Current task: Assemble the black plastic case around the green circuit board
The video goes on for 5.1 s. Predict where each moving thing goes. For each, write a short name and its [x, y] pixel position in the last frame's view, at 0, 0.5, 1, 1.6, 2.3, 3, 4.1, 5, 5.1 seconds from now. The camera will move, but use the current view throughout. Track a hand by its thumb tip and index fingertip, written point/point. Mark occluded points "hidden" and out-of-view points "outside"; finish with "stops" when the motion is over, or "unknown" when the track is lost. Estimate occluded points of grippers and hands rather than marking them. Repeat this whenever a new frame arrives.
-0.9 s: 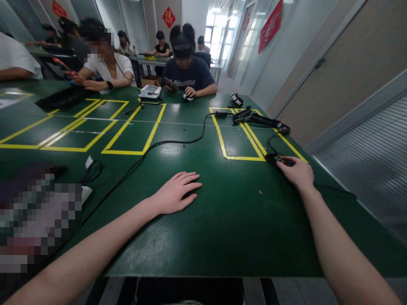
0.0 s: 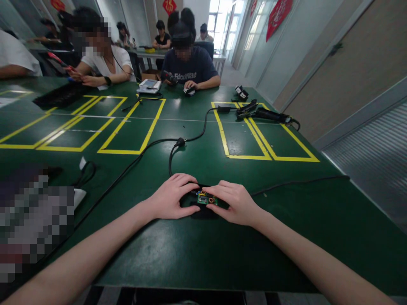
green circuit board with black power cord: [206, 199] [205, 194] [204, 193] [203, 190] [200, 185] [202, 179] [202, 190] stops
black plastic case bottom half: [205, 213] [204, 211] [203, 209] [203, 204] [199, 198] [202, 197] [202, 197] [204, 193] [205, 194]
black plastic case top half: [202, 189] [200, 179] [201, 178] [201, 178] [201, 172] stops
left hand: [199, 209]/[201, 191] [197, 197]/[197, 187] [194, 194]/[200, 184] [195, 189]/[198, 182] [188, 185]/[195, 177] [187, 179]/[188, 179] [187, 191]/[187, 190] [192, 189]/[193, 189] [192, 188]/[194, 189]
right hand: [208, 205]/[200, 192] [207, 199]/[199, 188] [209, 206]/[205, 190] [210, 195]/[202, 186] [208, 188]/[203, 179] [219, 178]/[216, 180] [220, 190]/[219, 190] [218, 191]/[215, 190] [218, 191]/[216, 192]

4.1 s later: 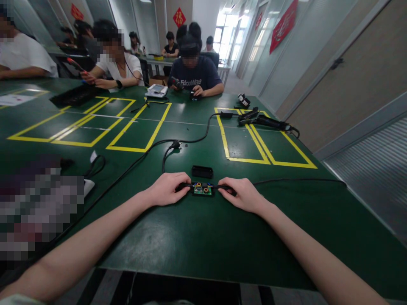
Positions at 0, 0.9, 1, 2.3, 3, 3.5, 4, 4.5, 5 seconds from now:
black plastic case top half: [202, 171] [202, 171] [202, 171] [204, 174] [205, 179] stops
left hand: [188, 188]/[188, 188] [192, 187]/[194, 187] [193, 186]/[194, 188] [193, 186]/[198, 177] [193, 187]/[200, 169] [193, 186]/[200, 179] [194, 186]/[201, 182] [193, 185]/[201, 185] [193, 186]/[197, 184]
right hand: [219, 190]/[218, 190] [218, 191]/[215, 189] [217, 191]/[215, 191] [217, 180]/[211, 176] [215, 181]/[212, 178] [218, 178]/[216, 172] [216, 179]/[215, 174] [216, 180]/[215, 175] [218, 180]/[212, 174]

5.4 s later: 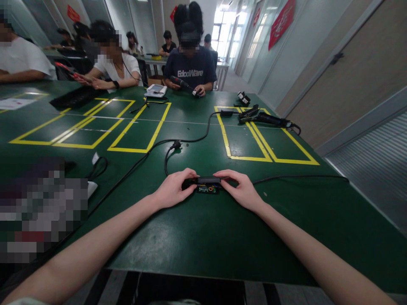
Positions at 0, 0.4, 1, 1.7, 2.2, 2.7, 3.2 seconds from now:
black plastic case top half: [208, 180] [207, 185] [207, 184] [208, 189] [208, 188] [203, 188] [207, 193]
left hand: [196, 186]/[198, 179] [197, 192]/[200, 184] [197, 194]/[199, 184] [201, 193]/[203, 184] [204, 195]/[208, 184] [208, 196]/[197, 192] [210, 203]/[197, 195]
right hand: [221, 180]/[213, 178] [218, 192]/[215, 185] [216, 195]/[216, 187] [212, 196]/[210, 189] [210, 197]/[207, 186] [217, 197]/[205, 191] [213, 201]/[204, 189]

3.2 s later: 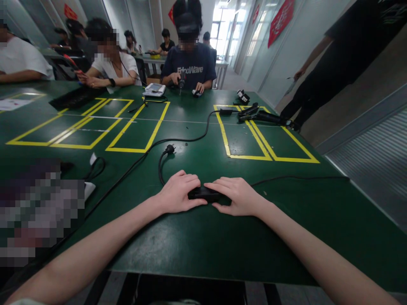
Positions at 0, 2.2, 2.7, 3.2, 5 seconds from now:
black plastic case bottom half: [207, 198] [320, 154] [303, 162] [294, 166] hidden
black plastic case top half: [206, 192] [320, 148] [304, 157] [301, 157] hidden
left hand: [209, 203]/[196, 195] [201, 194]/[207, 188] [200, 193]/[207, 189] [201, 194]/[205, 191] [200, 194]/[203, 194]
right hand: [213, 201]/[203, 188] [306, 151]/[313, 156] [293, 159]/[303, 168] [307, 157]/[305, 160] unknown

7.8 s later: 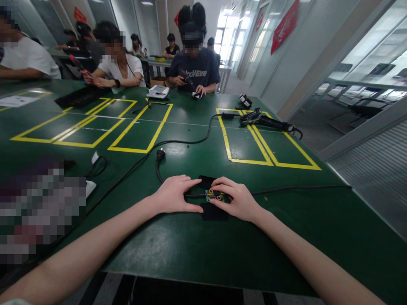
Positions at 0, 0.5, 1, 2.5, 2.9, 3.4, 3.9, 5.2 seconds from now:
green circuit board with black power cord: [215, 196] [214, 193] [213, 188] [211, 184] [210, 193] [208, 186] stops
black plastic case bottom half: [215, 212] [213, 206] [210, 199] [210, 199] [210, 199] [209, 190] stops
black plastic case top half: [208, 181] [208, 181] [209, 177] [210, 172] stops
left hand: [203, 213]/[201, 181] [202, 203]/[201, 182] [193, 191]/[196, 189] [189, 182]/[189, 188] [189, 189]/[186, 193] [188, 185]/[187, 186] [189, 184]/[189, 186] [192, 184]/[201, 184]
right hand: [210, 198]/[208, 192] [212, 199]/[207, 186] [211, 192]/[210, 182] [228, 181]/[233, 191] [225, 190]/[230, 196] [223, 189]/[225, 192] [225, 188]/[220, 188] [221, 182]/[222, 190]

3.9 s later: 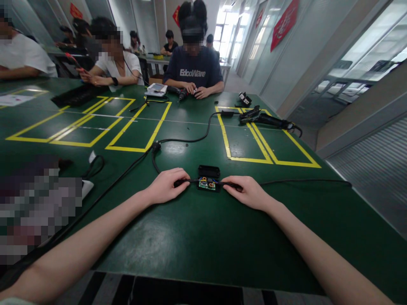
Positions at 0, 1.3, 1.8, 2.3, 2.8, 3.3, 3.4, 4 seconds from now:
black plastic case top half: [209, 171] [209, 171] [209, 171] [209, 173] [211, 175] [210, 176] [210, 176] [208, 181]
left hand: [188, 183]/[188, 185] [190, 183]/[200, 183] [195, 189]/[202, 181] [196, 192]/[204, 180] [195, 191]/[203, 181] [195, 190]/[202, 183] [195, 189]/[202, 183] [195, 190]/[203, 178]
right hand: [224, 187]/[219, 186] [220, 180]/[221, 188] [220, 177]/[214, 170] [220, 179]/[216, 174] [219, 180]/[214, 172] [220, 179]/[213, 175] [220, 179]/[213, 175] [222, 186]/[217, 187]

